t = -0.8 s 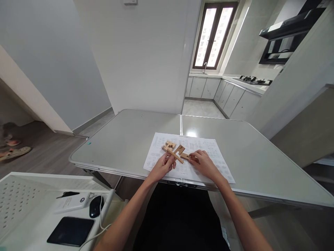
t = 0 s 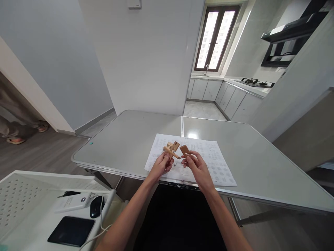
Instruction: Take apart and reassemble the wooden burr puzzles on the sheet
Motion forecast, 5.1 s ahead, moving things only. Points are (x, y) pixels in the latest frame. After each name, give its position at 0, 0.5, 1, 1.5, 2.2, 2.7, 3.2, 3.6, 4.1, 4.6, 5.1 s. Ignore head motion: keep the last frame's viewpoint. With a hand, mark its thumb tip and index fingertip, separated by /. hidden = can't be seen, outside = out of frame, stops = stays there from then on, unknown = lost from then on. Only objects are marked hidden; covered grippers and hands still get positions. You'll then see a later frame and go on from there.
dark wooden cross puzzle: (172, 152) (171, 151) (172, 153) (176, 159) (186, 152) (213, 149) stops
dark wooden notched slat: (186, 152) (179, 155) (175, 157) (175, 159) hidden hidden hidden hidden hidden hidden hidden
left hand: (171, 153)/(171, 158) (170, 153)/(170, 157) (170, 153)/(170, 159) (173, 157)/(174, 164) (176, 159)/(175, 167) (178, 162)/(177, 168) (178, 162)/(177, 168) (178, 161)/(176, 166) (178, 160)/(176, 166) (178, 160)/(176, 166) (177, 156)/(175, 157)
right hand: (188, 157)/(186, 154) (184, 158)/(178, 153) (178, 163)/(175, 152) (179, 162)/(178, 162) (190, 156)/(189, 156) (215, 150)/(217, 153) (215, 160)/(219, 158) (209, 163)/(208, 163) (212, 162)/(212, 160) (210, 163)/(209, 160) (209, 162)/(207, 163)

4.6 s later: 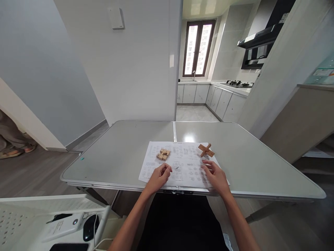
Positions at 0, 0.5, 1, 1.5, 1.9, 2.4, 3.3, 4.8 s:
light wooden burr puzzle: (163, 154) (163, 154) (163, 154) (176, 169) (176, 169) (173, 169) stops
left hand: (171, 167)/(170, 173) (170, 163)/(169, 164) (165, 158)/(159, 149) (182, 179)/(173, 160) (177, 177)/(173, 164) (173, 177)/(171, 161) (171, 175)/(166, 161) (168, 172)/(163, 158)
right hand: (203, 166)/(202, 163) (202, 165)/(201, 166) (202, 165)/(201, 166) (202, 165)/(201, 166) (201, 166)/(200, 166) (180, 177)/(177, 163) stops

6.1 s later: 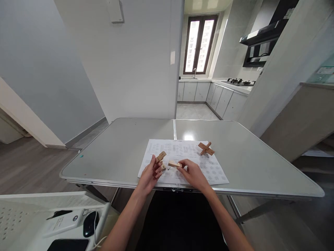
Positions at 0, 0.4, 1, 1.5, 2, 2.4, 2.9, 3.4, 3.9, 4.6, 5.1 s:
light wooden burr puzzle: (161, 158) (163, 157) (165, 157) (158, 158) (157, 157) (161, 156) (166, 161) (166, 163) (163, 164) (166, 166) (174, 171)
light wooden notched bar: (175, 165) (175, 161) (181, 157) (183, 162) (183, 163) (183, 163) (183, 163) (183, 163) (183, 163) (179, 163) (176, 167)
light wooden notched bar: (163, 167) (163, 167) (163, 167) (163, 167) (163, 165) (168, 158) (167, 162) (171, 164) (168, 163) (169, 170) hidden
left hand: (156, 155)/(161, 161) (160, 155)/(164, 162) (164, 158)/(167, 161) (156, 159)/(159, 161) (156, 161)/(159, 159) (159, 161)/(162, 159) (165, 163)/(171, 164) (165, 162)/(173, 164) (164, 162)/(168, 168) (163, 163)/(165, 161) (170, 166)/(175, 162)
right hand: (178, 167)/(178, 166) (182, 162)/(177, 164) (185, 161)/(183, 159) (186, 163)/(187, 163) (162, 167)/(163, 167) (174, 164)/(173, 163) (174, 166)/(169, 165) (171, 170)/(166, 173) (179, 173)/(173, 170) (183, 166)/(180, 163) (178, 171)/(175, 169)

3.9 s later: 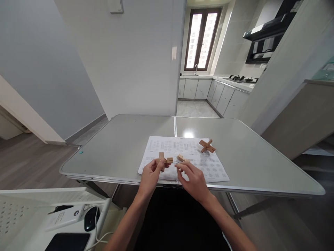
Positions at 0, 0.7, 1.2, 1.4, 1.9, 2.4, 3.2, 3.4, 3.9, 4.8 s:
light wooden burr puzzle: (164, 160) (166, 163) (175, 168) (174, 168) (177, 168) (179, 168) (179, 168) (179, 169) (178, 169) (190, 161)
light wooden notched bar: (182, 160) (180, 160) (177, 164) hidden hidden hidden hidden hidden hidden hidden
left hand: (165, 159)/(168, 165) (164, 160)/(166, 158) (170, 163)/(176, 159) (171, 163)/(175, 160) (176, 165)/(177, 158) (177, 166)/(179, 159) (183, 178)/(179, 159) (184, 180)/(180, 161) (184, 180)/(180, 160) (177, 177)/(173, 156)
right hand: (180, 170)/(174, 167) (184, 163)/(181, 160) (179, 168)/(176, 166) (180, 169)/(177, 165) (185, 164)/(180, 163) (186, 166)/(179, 162) (188, 165)/(180, 163) (186, 167)/(178, 165) (183, 170)/(181, 162) (198, 158)/(195, 168)

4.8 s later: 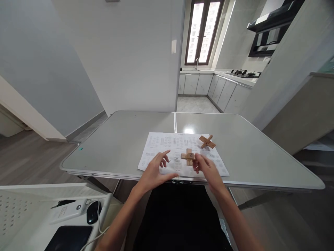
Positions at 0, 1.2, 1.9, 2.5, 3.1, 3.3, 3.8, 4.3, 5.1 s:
dark wooden cross puzzle: (207, 142) (207, 142) (207, 142) (207, 142) (207, 142) (207, 142) (207, 142) (206, 141) (175, 154)
light wooden burr puzzle: (189, 157) (210, 155) stops
left hand: (176, 173)/(171, 152) (150, 155)/(151, 155) (150, 155)/(151, 156) (150, 155)/(151, 156) (149, 155)/(150, 156) (149, 155)/(150, 157) (149, 155)/(150, 157) (149, 155)/(150, 157) (179, 173)/(174, 140)

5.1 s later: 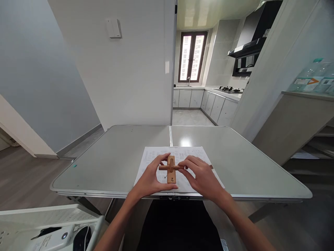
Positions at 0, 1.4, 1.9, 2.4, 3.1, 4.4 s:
dark wooden cross puzzle: (171, 169) (175, 174) (176, 172) (174, 165) (174, 163) hidden
dark wooden notched slat: hidden hidden (174, 172) (172, 168) (152, 162) (156, 166)
dark wooden slotted slat: (171, 169) (174, 176) (175, 172) (174, 168) (173, 163) (150, 163)
dark wooden notched slat: (171, 168) (179, 173) (182, 171) (179, 165) (177, 163) (182, 167)
left hand: (177, 188)/(171, 154) (180, 193)/(175, 163) (182, 190)/(179, 165) (173, 168)/(173, 163) (156, 160)/(153, 161) (158, 174)/(156, 156)
right hand: (181, 168)/(179, 169) (186, 166)/(191, 182) (188, 163)/(190, 180) (181, 161)/(180, 169) (183, 161)/(182, 172) (189, 162)/(195, 177)

